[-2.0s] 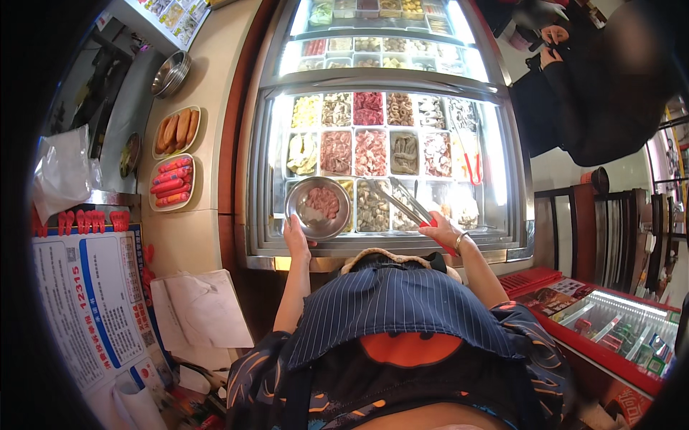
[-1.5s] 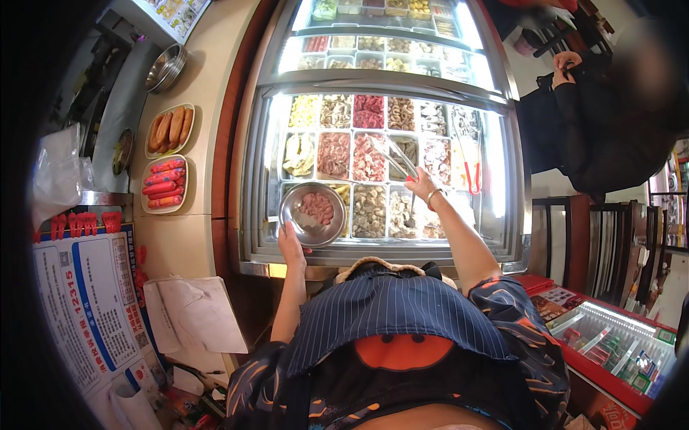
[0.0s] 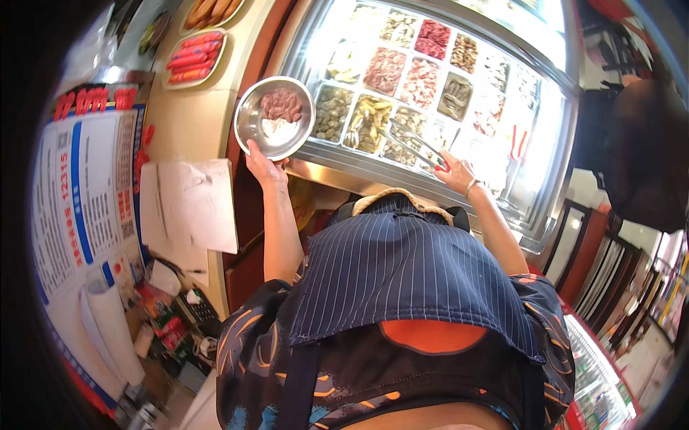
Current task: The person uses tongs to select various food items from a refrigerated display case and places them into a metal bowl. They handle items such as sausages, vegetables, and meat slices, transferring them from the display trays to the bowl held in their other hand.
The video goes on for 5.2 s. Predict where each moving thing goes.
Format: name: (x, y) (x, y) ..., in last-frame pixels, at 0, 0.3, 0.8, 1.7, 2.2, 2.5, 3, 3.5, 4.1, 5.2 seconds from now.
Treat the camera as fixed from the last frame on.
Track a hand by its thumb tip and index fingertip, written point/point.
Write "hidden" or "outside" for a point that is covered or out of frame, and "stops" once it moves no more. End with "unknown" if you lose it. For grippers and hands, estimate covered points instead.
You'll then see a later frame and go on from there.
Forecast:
round metal bowl: (274, 118) (264, 158) (274, 186) (281, 170) (294, 151) (278, 189) (284, 185) (285, 175) (306, 139) (332, 124)
metal tongs with red handle: (418, 146) (360, 132) (341, 126) (354, 120) (339, 138) (350, 130) (342, 135) (350, 131) (345, 145) (421, 162)
portion of clams: hidden hidden (327, 123) (328, 107) (290, 162) (279, 192) (284, 189) (286, 179) (308, 149) (329, 129)
left hand: (249, 140)/(259, 134) (242, 185)/(248, 176) (253, 213)/(262, 205) (262, 193)/(268, 184) (266, 180)/(279, 169) (254, 219)/(264, 206) (259, 216)/(270, 203) (260, 204)/(273, 193) (274, 163)/(292, 154) (303, 133)/(311, 134)
right hand: (438, 172)/(441, 153) (389, 141)/(385, 127) (361, 131)/(360, 125) (375, 134)/(373, 119) (365, 155)/(359, 124) (380, 136)/(379, 122) (360, 141)/(358, 133) (374, 141)/(372, 131) (383, 168)/(375, 138) (427, 194)/(442, 179)

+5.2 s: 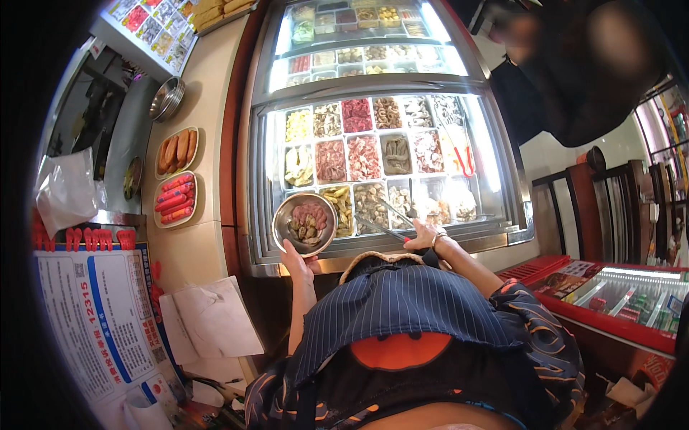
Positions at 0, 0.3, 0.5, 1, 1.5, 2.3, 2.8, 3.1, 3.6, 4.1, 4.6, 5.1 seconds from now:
round metal bowl: (305, 224) (306, 224) (304, 222) (301, 225) (303, 222) (310, 220) (311, 218) (309, 220) (296, 216) (301, 215) (303, 212) (343, 216)
metal tongs with red handle: (391, 223) (391, 219) (391, 220) (392, 221) (455, 207) (457, 216) (458, 213) (423, 219) (378, 225) (378, 228) (401, 178) (398, 161)
portion of clams: (305, 229) (306, 229) (304, 229) (301, 230) (302, 229) (308, 225) (309, 226) (307, 226) (296, 221) (301, 221) (303, 217) (342, 221)
left hand: (284, 239)/(292, 239) (286, 238)/(293, 237) (286, 239)/(291, 237) (283, 240)/(286, 238) (283, 237)/(287, 236) (287, 232)/(290, 231) (289, 231)/(293, 230) (286, 233)/(290, 232) (277, 232)/(280, 228) (279, 230)/(282, 227) (280, 228)/(288, 227) (321, 232)/(327, 231)
right hand: (408, 246)/(416, 228) (407, 245)/(415, 226) (409, 244)/(415, 225) (405, 244)/(413, 224) (460, 222)/(465, 216) (464, 226)/(464, 231) (465, 223)/(468, 224) (434, 231)/(438, 231) (402, 250)/(402, 231) (400, 251)/(401, 233) (415, 198)/(424, 182) (413, 173)/(419, 155)

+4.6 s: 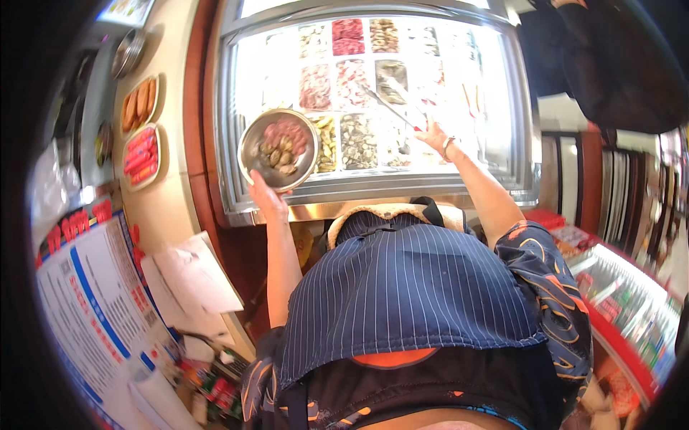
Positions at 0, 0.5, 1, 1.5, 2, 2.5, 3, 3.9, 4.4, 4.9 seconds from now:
round metal bowl: (279, 149) (324, 154) (331, 155) (333, 157) (333, 156) (342, 144) (370, 132) (351, 124) (344, 136) (348, 133)
metal tongs with red handle: (396, 111) (397, 87) (418, 95) stops
metal spoon: hidden hidden hidden hidden hidden (439, 160) (446, 151) (441, 139) (437, 159) (438, 162)
portion of clams: (279, 156) (322, 160) (330, 160) (332, 163) (332, 161) (339, 150) (365, 135) (345, 127) (339, 135) (341, 135)
pale orange meat slices: hidden hidden (436, 154) (436, 154) (436, 154) (433, 155) (438, 144) (374, 125) (368, 137) (371, 134)
left hand: (252, 171)/(263, 167) (297, 175)/(305, 171) (307, 176)/(311, 172) (309, 177)/(313, 176) (309, 174)/(313, 173) (317, 159)/(318, 157) (346, 138)/(347, 137) (326, 140)/(333, 138) (321, 153)/(325, 152) (324, 148)/(325, 147)
right hand: (411, 135)/(423, 117) (411, 103)/(420, 85) (446, 170)/(443, 155) (452, 169)/(450, 158) (437, 170)/(436, 164) (445, 161)/(444, 160) (462, 150)/(459, 155) (465, 149)/(454, 140) (442, 160)/(443, 161) (448, 163)/(446, 168)

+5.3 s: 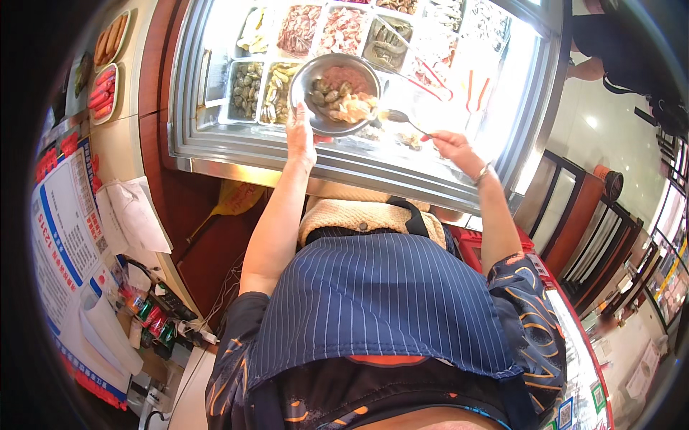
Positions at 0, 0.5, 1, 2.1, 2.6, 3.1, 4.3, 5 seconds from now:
round metal bowl: (336, 95) (324, 91) (311, 103) (335, 93) (407, 125) (417, 130) (448, 235) (502, 2)
metal tongs with red handle: (413, 67) (413, 67) (413, 67) (468, 100) (586, 141) (511, 57) (394, 87) hidden
second metal tongs with red handle: (479, 82) (479, 82) (479, 82) (479, 82) (479, 82) hidden (407, 105) outside
portion of clams: (326, 95) (316, 91) (303, 100) (324, 94) (399, 132) (412, 138) (445, 238) (502, 6)
pale orange meat slices: (354, 107) (346, 101) (337, 112) (371, 104) (449, 128) (464, 122) (482, 213) outside
left hand: (302, 102)/(307, 100) (290, 105)/(303, 102) (276, 119)/(289, 114) (298, 123)/(312, 110) (388, 171)/(393, 151) (414, 183)/(416, 159) (469, 267)/(454, 253) (535, 42)/(500, 28)
right hand: (432, 142)/(423, 139) (437, 148)/(432, 136) (420, 120)/(421, 107) (481, 147)/(492, 115) (576, 165)/(579, 148) (529, 73)/(529, 65) (422, 66)/(409, 64) unknown

